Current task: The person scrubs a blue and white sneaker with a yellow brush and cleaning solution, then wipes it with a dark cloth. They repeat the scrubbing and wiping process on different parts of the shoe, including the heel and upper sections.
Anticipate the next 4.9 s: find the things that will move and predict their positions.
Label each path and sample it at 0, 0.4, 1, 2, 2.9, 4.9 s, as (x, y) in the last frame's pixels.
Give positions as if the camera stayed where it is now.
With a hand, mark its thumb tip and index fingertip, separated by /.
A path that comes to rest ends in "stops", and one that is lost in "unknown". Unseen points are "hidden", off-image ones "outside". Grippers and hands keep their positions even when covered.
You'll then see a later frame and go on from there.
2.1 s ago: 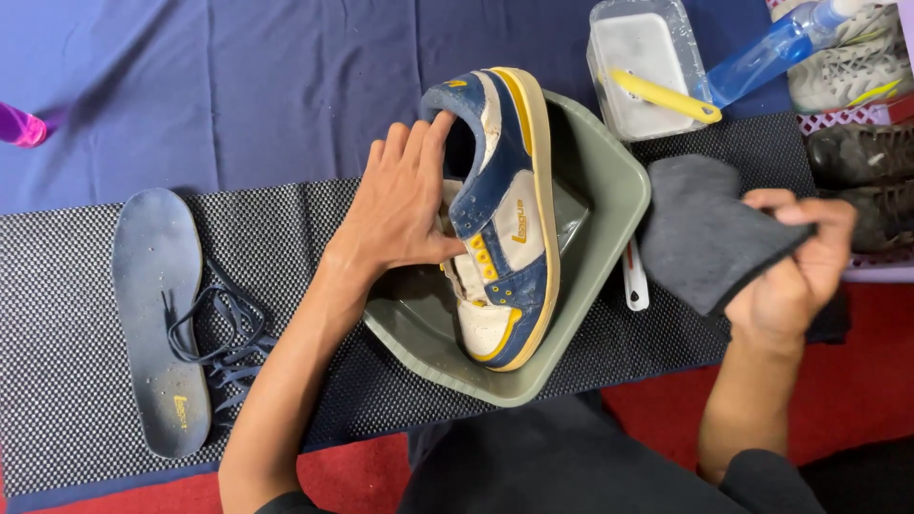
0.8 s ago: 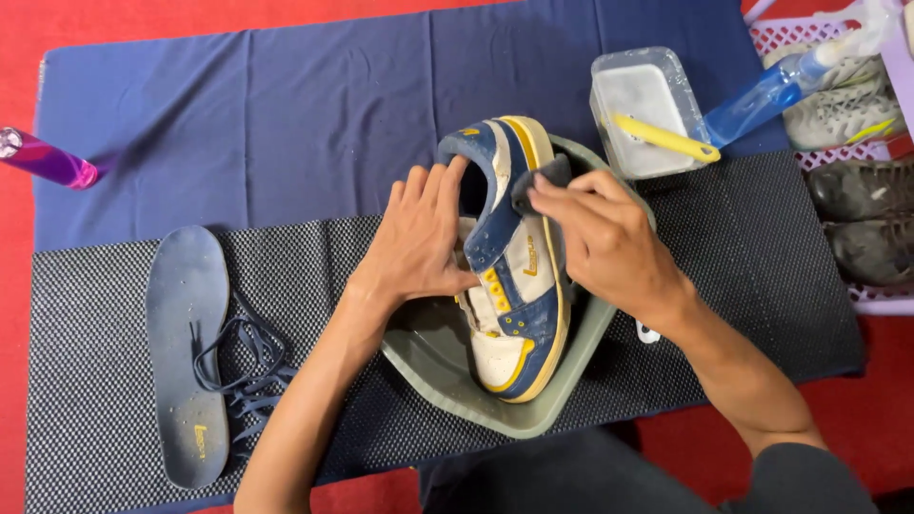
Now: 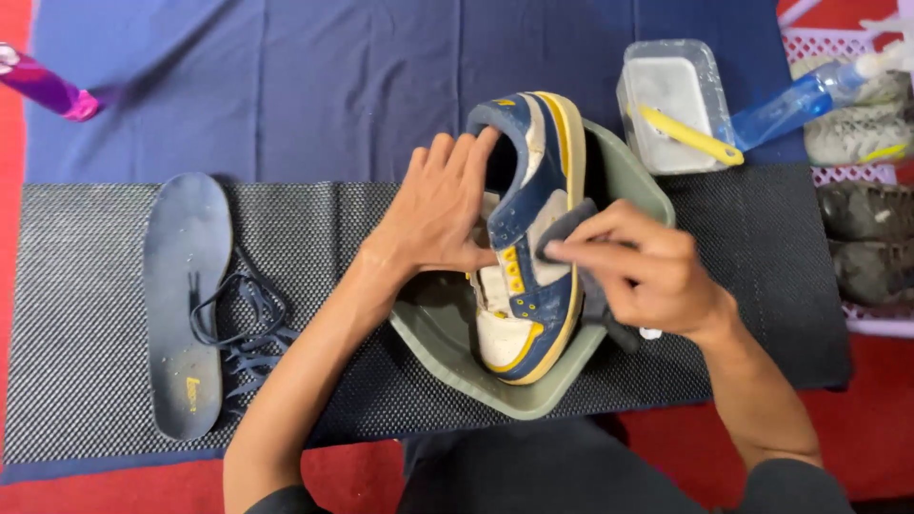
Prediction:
dark grey and yellow cloth: (586, 257) (554, 240) (548, 229) (551, 226) (567, 223) (777, 277)
left hand: (514, 260)/(493, 123) (504, 255)/(490, 125) (501, 255)/(491, 125) (507, 257)/(491, 125) (493, 257)/(493, 124) (531, 254)/(494, 130)
right hand: (584, 244)/(551, 250) (550, 245)/(512, 260) (537, 245)/(492, 250) (532, 249)/(497, 259) (561, 231)/(525, 246) (868, 245)/(856, 225)

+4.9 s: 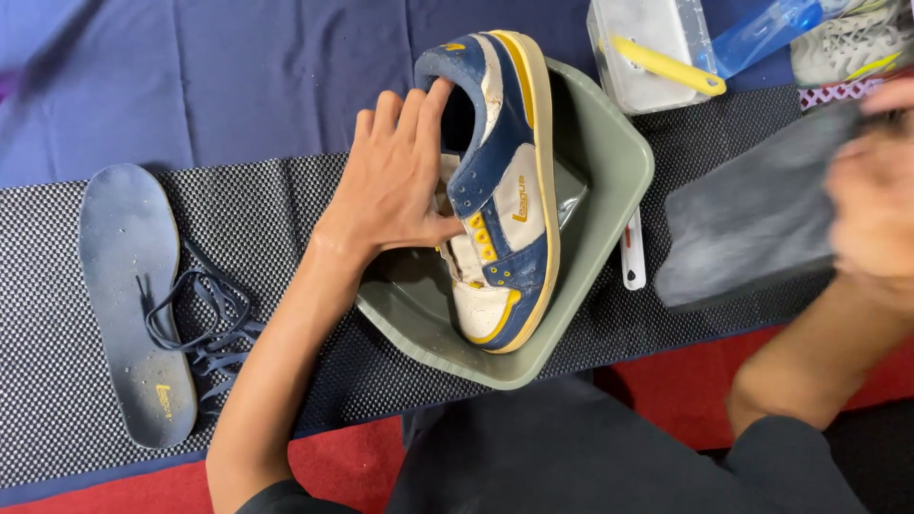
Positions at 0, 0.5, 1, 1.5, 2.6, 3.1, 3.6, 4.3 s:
dark grey and yellow cloth: (764, 214) (590, 220) (570, 199) (545, 188) (580, 215) (588, 207) (586, 202) (585, 220)
left hand: (499, 218)/(444, 80) (494, 216)/(441, 83) (483, 213)/(441, 83) (455, 219)/(446, 76) (477, 225)/(443, 73) stops
right hand: (860, 170)/(849, 149) (542, 186)/(539, 159) (504, 196)/(494, 183) (488, 214)/(458, 218) (540, 149)/(529, 134) (553, 133)/(536, 119) (559, 129)/(543, 110) (550, 177)/(537, 170)

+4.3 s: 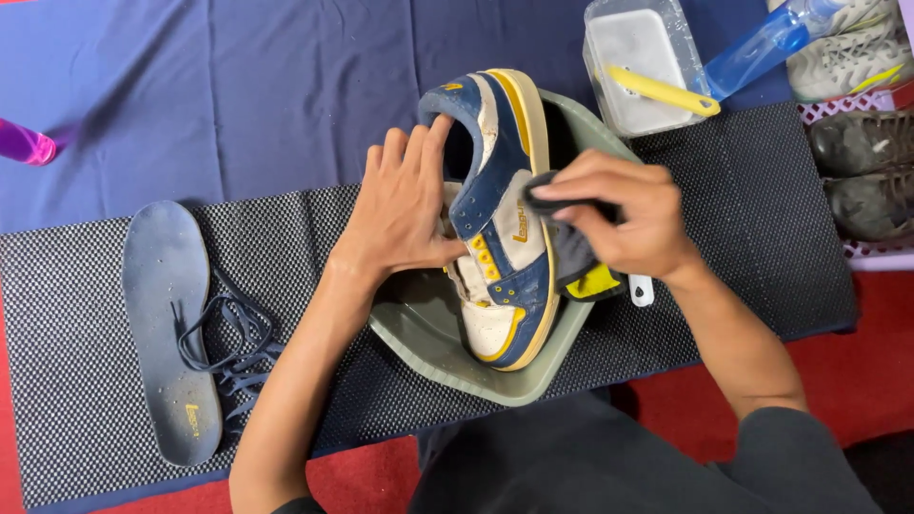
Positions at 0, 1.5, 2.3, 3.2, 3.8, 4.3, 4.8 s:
dark grey and yellow cloth: (578, 238) (712, 206) (571, 128) (536, 155) (541, 163) (530, 152) (510, 161)
right hand: (544, 200)/(532, 195) (778, 186)/(786, 175) (582, 47)/(573, 46) (527, 177)/(494, 182) (519, 150)/(505, 146) (534, 160)/(505, 156) (495, 186)/(466, 191)

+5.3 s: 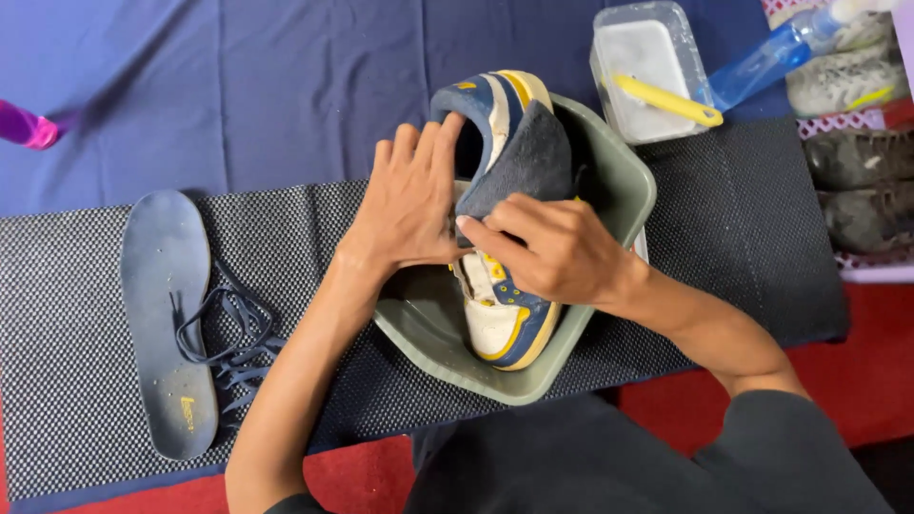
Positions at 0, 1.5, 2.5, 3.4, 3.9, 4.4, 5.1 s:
dark grey and yellow cloth: (528, 171) (579, 221) (570, 218) (558, 213) (567, 230) (749, 249) (696, 254)
left hand: (467, 244)/(454, 111) (500, 245)/(455, 118) (504, 243)/(457, 117) (498, 243)/(459, 117) (496, 243)/(458, 114) (460, 160)/(463, 129) (476, 247)/(515, 198)
right hand: (490, 222)/(460, 222) (604, 170)/(563, 185) (580, 224)/(547, 236) (550, 212)/(526, 224) (558, 174)/(534, 188) (898, 236)/(870, 232) (762, 226)/(760, 173)

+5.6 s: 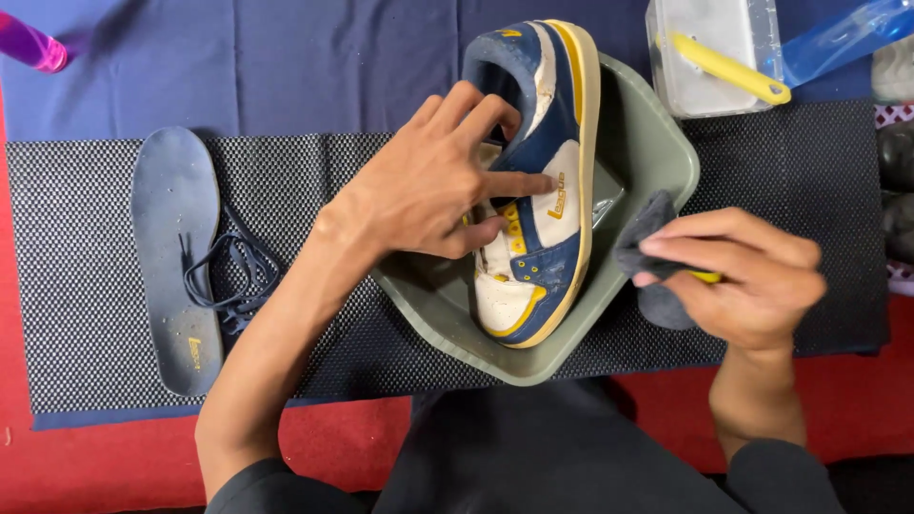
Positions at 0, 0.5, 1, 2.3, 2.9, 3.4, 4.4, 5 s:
blue, white and yellow sneaker: (534, 184) (535, 183) (532, 172) (537, 166) (535, 170) (534, 170) (528, 161) (538, 169)
dark grey and yellow cloth: (660, 260) (602, 260) (582, 290) (573, 270) (589, 276) (617, 248) (705, 232) (702, 234)
left hand: (507, 224)/(554, 180) (542, 222)/(551, 195) (568, 198)/(571, 168) (601, 142)/(637, 138) (595, 160)/(626, 139) (587, 166)/(594, 166) (527, 158)/(498, 121) (582, 145)/(529, 103)
right hand: (633, 257)/(651, 241) (534, 267)/(530, 252) (580, 239)/(583, 241) (567, 228)/(569, 241) (582, 202)/(592, 233) (621, 231)/(622, 215) (686, 218)/(731, 156) (671, 232)/(703, 177)

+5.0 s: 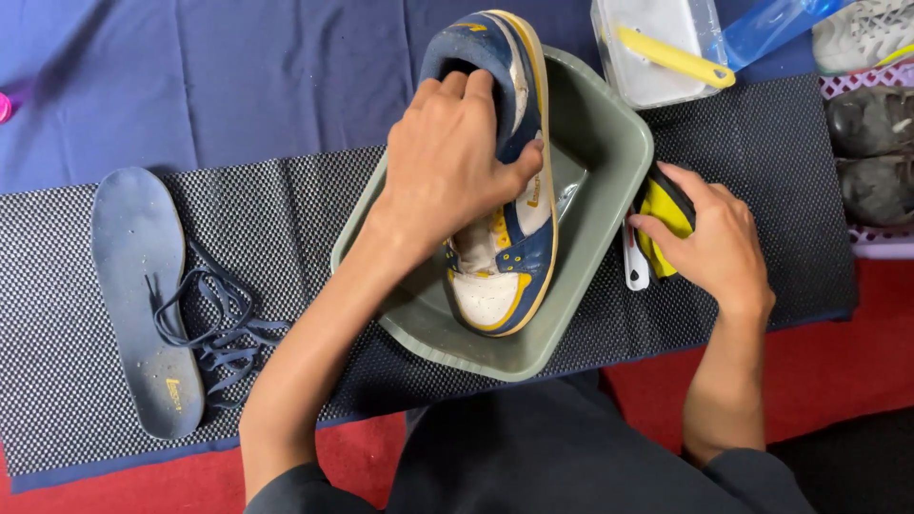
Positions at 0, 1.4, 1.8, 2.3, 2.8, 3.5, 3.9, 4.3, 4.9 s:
blue, white and yellow sneaker: (496, 174) (568, 172) (548, 183) (504, 166) (514, 160) stops
dark grey and yellow cloth: (665, 221) (685, 235) (685, 235) (685, 235) (685, 235) (685, 235) (707, 223) (724, 220) (724, 220)
grey-green plastic basin: (493, 213) (493, 213) (496, 200) (446, 185) stops
left hand: (536, 147)/(480, 110) (540, 240)/(585, 141) (430, 301)/(382, 146) (317, 185)/(306, 105) (590, 225)/(572, 143) (573, 213)/(553, 153) stops
right hand: (636, 221)/(662, 165) (645, 215)/(691, 111) (635, 225)/(658, 112) (589, 225)/(630, 107) (584, 219)/(631, 111) (692, 44)/(700, 35) (678, 212)/(687, 198) (683, 70)/(696, 35) unknown

